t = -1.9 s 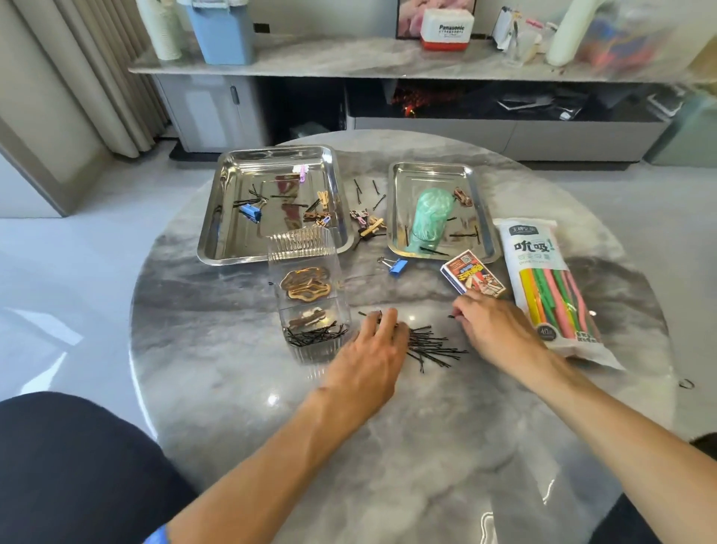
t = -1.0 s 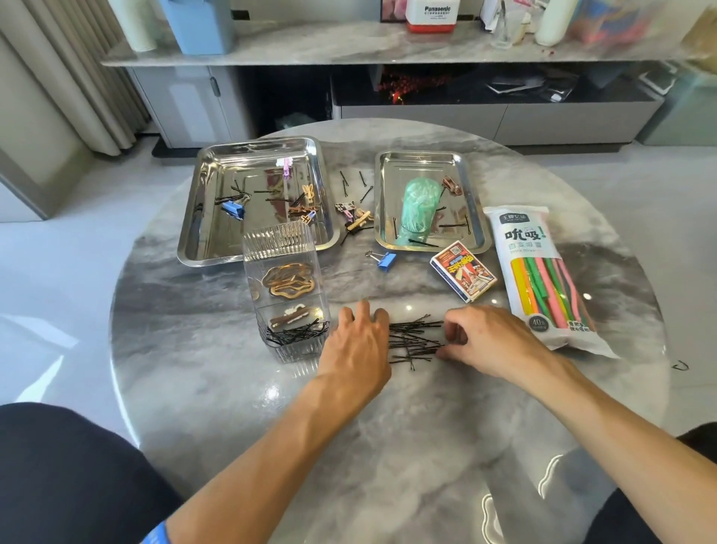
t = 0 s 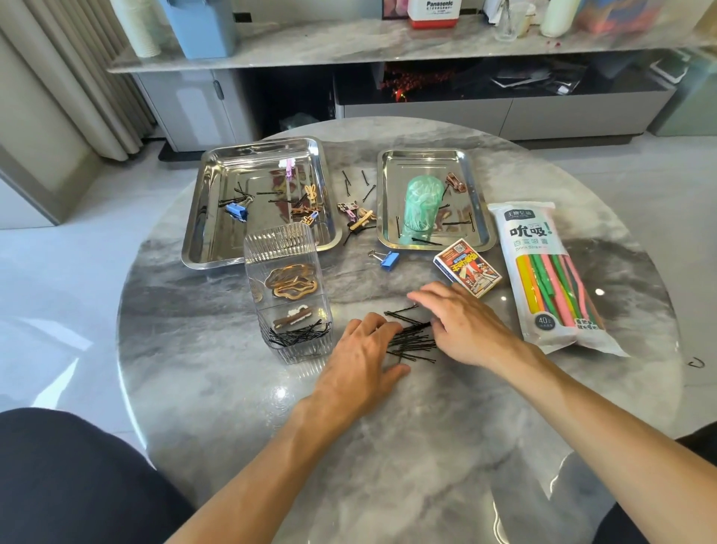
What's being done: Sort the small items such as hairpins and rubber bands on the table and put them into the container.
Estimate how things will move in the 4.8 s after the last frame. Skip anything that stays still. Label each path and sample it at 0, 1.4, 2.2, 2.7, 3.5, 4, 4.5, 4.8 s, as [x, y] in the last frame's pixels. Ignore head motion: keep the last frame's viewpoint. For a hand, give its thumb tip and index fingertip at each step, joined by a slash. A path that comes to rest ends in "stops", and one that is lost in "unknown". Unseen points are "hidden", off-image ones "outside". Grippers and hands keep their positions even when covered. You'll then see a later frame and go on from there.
bunch of black bobby pins: [411, 339] [398, 338] [309, 335] [310, 337] stops
small bunch of black bobby pins: hidden hidden [396, 330] [405, 333] [418, 338] stops
left hand: [408, 364]/[400, 324] [388, 336]/[387, 341] [276, 349]/[286, 357] [295, 354]/[296, 363] [392, 367]/[396, 355] [400, 335]/[400, 333] [388, 337]/[399, 336] [402, 337]/[406, 344]
right hand: [436, 317]/[409, 294] [426, 359]/[417, 356] [427, 328]/[406, 320] [312, 318]/[304, 324] [441, 350]/[442, 346] [419, 336]/[421, 332] stops

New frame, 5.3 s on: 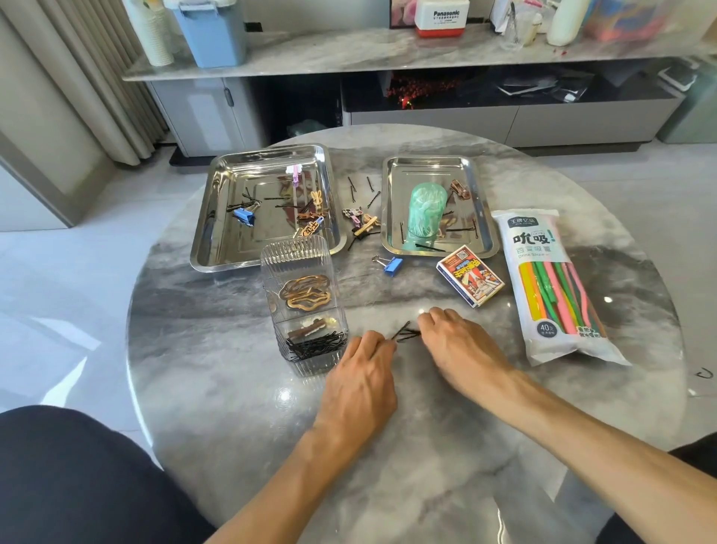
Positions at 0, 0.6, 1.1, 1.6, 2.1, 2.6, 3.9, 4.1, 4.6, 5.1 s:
clear plastic divided container: [305, 305] [305, 305] [305, 305] [305, 305] [305, 305] [305, 305] [352, 297] [355, 293] [365, 304] [381, 317]
small bunch of black bobby pins: [404, 333] [405, 337] [406, 341] [410, 342] [415, 337] [406, 316] hidden hidden hidden hidden
blue binder clip: [392, 265] [392, 265] [392, 265] [392, 265] [392, 265] [392, 265] [416, 290] [425, 303] [400, 279] [380, 303]
single black bobby pin: [260, 290] [260, 290] [260, 290] [260, 290] [260, 290] [260, 290] [260, 290] [260, 290] [260, 290] [275, 285]
left hand: [376, 375]/[390, 363] [319, 371]/[324, 362] [409, 367]/[396, 331] [408, 348]/[400, 344] [392, 344]/[401, 346] [357, 357]/[370, 344] [338, 349]/[345, 344] [346, 348]/[352, 344] [343, 357]/[354, 352] [290, 292]/[299, 282]
right hand: [435, 331]/[424, 326] [325, 320]/[324, 325] [419, 327]/[420, 321] [412, 325]/[406, 324] [416, 339]/[417, 338] [420, 315]/[426, 318] [395, 293]/[402, 291] [414, 308]/[419, 307] [380, 255]/[390, 252] [358, 250]/[359, 253]

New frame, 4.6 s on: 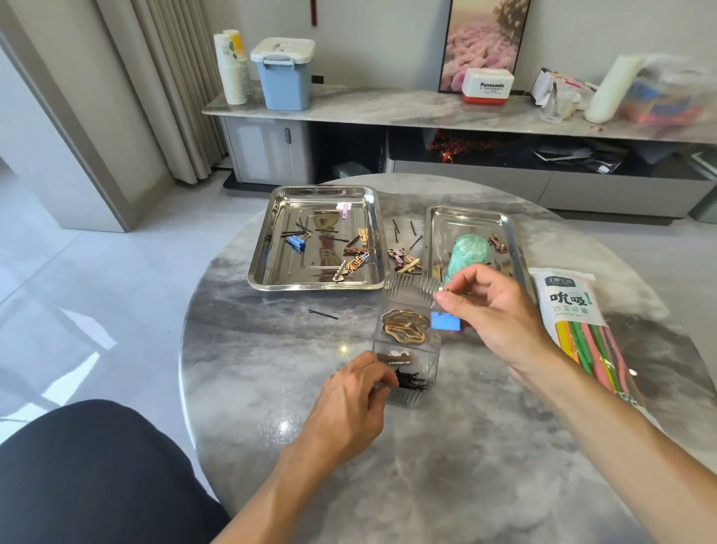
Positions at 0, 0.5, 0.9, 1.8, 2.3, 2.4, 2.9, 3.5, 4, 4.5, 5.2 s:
clear plastic divided container: [408, 340] [424, 354] stops
large steel tray: [319, 238] [319, 238] [319, 238] [319, 238] [319, 238] [319, 238] [319, 238] [319, 238] [307, 256] [293, 263] [293, 263]
blue binder clip: [445, 321] [420, 341] stops
single black bobby pin: [323, 314] [327, 310] [329, 308] [392, 316] hidden hidden hidden hidden hidden hidden hidden
blue hair clip with Chinese characters: [356, 264] [356, 264] [356, 264] [356, 264] [356, 264] [356, 264] [362, 255] [354, 258] [308, 285] [280, 252] hidden
gold and black hair clip: [409, 266] [409, 266] [409, 266] [409, 266] [409, 266] [409, 266] [401, 264] [399, 258] [390, 260] [392, 264] hidden
left hand: [386, 388]/[397, 385] [341, 319]/[349, 311] [312, 306]/[317, 307] [374, 324]/[372, 328] [410, 360]/[407, 367] [396, 318]/[392, 328] [359, 252]/[356, 241] [346, 258]/[350, 256] [296, 286]/[301, 281] [273, 268]/[284, 239] [339, 252]/[336, 262]
right hand: [434, 296]/[446, 295] [410, 289]/[411, 292] [422, 293]/[416, 295] [434, 299]/[423, 308] [434, 259]/[425, 287] [429, 251]/[422, 274] [406, 269]/[391, 259] [408, 250]/[406, 256] [397, 286]/[398, 266] [396, 271]/[378, 246] [432, 248]/[418, 249]

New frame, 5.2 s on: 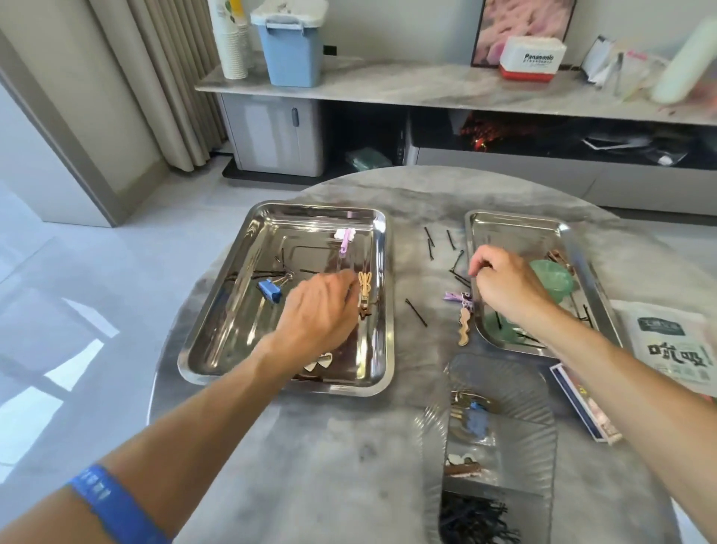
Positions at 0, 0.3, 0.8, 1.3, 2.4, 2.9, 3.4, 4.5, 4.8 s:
pink hair clip with white charm: [345, 238] [345, 238] [345, 238] [345, 238] [362, 237] [353, 291] hidden [455, 411] [477, 413]
purple hair clip with white charm: [457, 297] [459, 300] [476, 282] [471, 270] [560, 262] [595, 235] [462, 236] [564, 418] [547, 418]
brown decorated hair clip: [390, 289] [390, 289] [390, 289] [390, 289] [390, 289] [365, 309] [339, 306] [485, 447] [471, 424]
copper-brown hair clip: [559, 261] [559, 261] [559, 261] [559, 261] [552, 258] [511, 253] [454, 247] [556, 413] [548, 416]
beige wavy hair clip: [464, 326] [464, 326] [464, 326] hidden hidden hidden hidden [428, 398] [449, 400]
gold and black hair clip: hidden hidden hidden [489, 295] hidden hidden hidden [574, 451] [582, 446]
left hand: [362, 282]/[356, 294] [388, 310]/[397, 316] [460, 319]/[445, 309] [460, 308]/[444, 309] [353, 232]/[345, 247] [359, 322]/[353, 277] [348, 294]/[338, 302] [429, 337]/[457, 351] [419, 335]/[482, 351]
right hand: [484, 275]/[465, 276] [455, 321]/[443, 297] [463, 280]/[463, 278] [466, 281]/[458, 268] [555, 270]/[556, 271] [576, 244]/[587, 260] [433, 234]/[413, 228] [612, 365]/[587, 371] [621, 375]/[578, 381]

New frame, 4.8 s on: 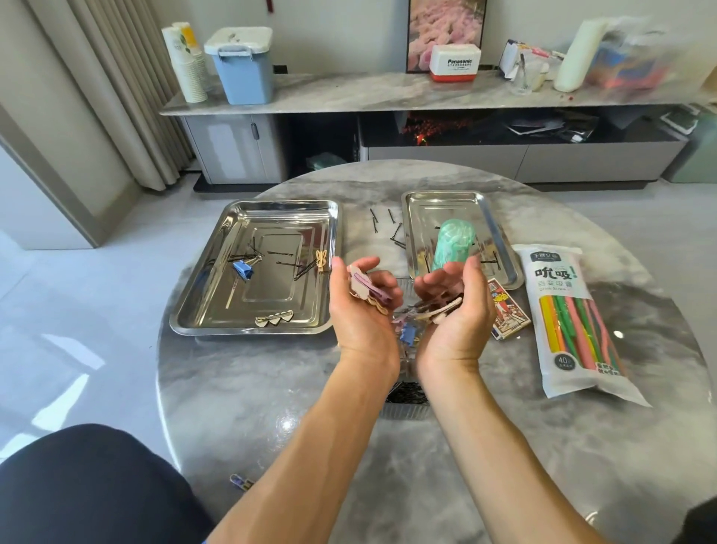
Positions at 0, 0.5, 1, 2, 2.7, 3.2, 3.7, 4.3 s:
blue hair clip with Chinese characters: [241, 482] [241, 482] [241, 482] [412, 313] [401, 372] stops
pink hair clip with white charm: [369, 284] [415, 369] stops
purple hair clip with white charm: [439, 308] [426, 324] [415, 338] [415, 338] [415, 338] hidden hidden hidden
brown decorated hair clip: [373, 299] [383, 332] [391, 360] [391, 360] hidden hidden hidden hidden
left hand: [342, 258]/[383, 262] [373, 268]/[398, 266] [316, 291]/[327, 297] [359, 315]/[351, 290] [376, 342]/[381, 336] [383, 345]/[376, 325] [383, 345]/[368, 318] [393, 342]/[380, 315]
right hand: [462, 261]/[441, 270] [435, 292]/[445, 268] [429, 321]/[419, 307] [419, 320]/[415, 318] [458, 315]/[437, 310] [408, 359]/[403, 355] [405, 355]/[402, 356] [405, 347]/[405, 349]

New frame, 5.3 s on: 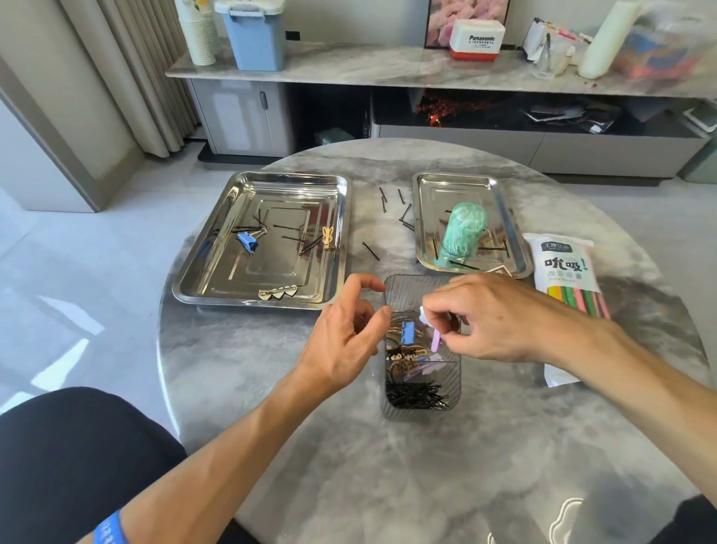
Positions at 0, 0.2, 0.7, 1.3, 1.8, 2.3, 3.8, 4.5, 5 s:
clear plastic divided container: [422, 349] [422, 349] [422, 349] [422, 349] [422, 349] [422, 349] [422, 349] [422, 349] [414, 323]
blue binder clip: [247, 240] [247, 240] [254, 245] [262, 251] [319, 287] [395, 334] hidden hidden hidden
hair clip with row of hearts: [278, 292] [278, 292] [278, 292] [278, 292] [278, 292] hidden [387, 279] [414, 334] hidden
orange bunny hair clip: [327, 236] [327, 236] [327, 236] [327, 236] [327, 236] [327, 236] [437, 312] [433, 332] hidden
purple hair clip with white charm: [431, 328] [432, 349] hidden hidden hidden hidden hidden hidden hidden
left hand: [387, 308]/[382, 292] [387, 308]/[381, 294] [265, 240]/[268, 232] [269, 253]/[260, 254] [436, 304]/[424, 297] [309, 279]/[310, 279] [376, 278]/[367, 266] [415, 338]/[419, 328] [218, 260]/[187, 246]
right hand: [450, 330]/[453, 329] [430, 339]/[413, 347] [344, 252]/[331, 262] [409, 253]/[395, 256] [453, 268]/[440, 265] [393, 241]/[380, 243] [439, 325]/[446, 328] [432, 327]/[446, 328] [427, 289]/[428, 296]

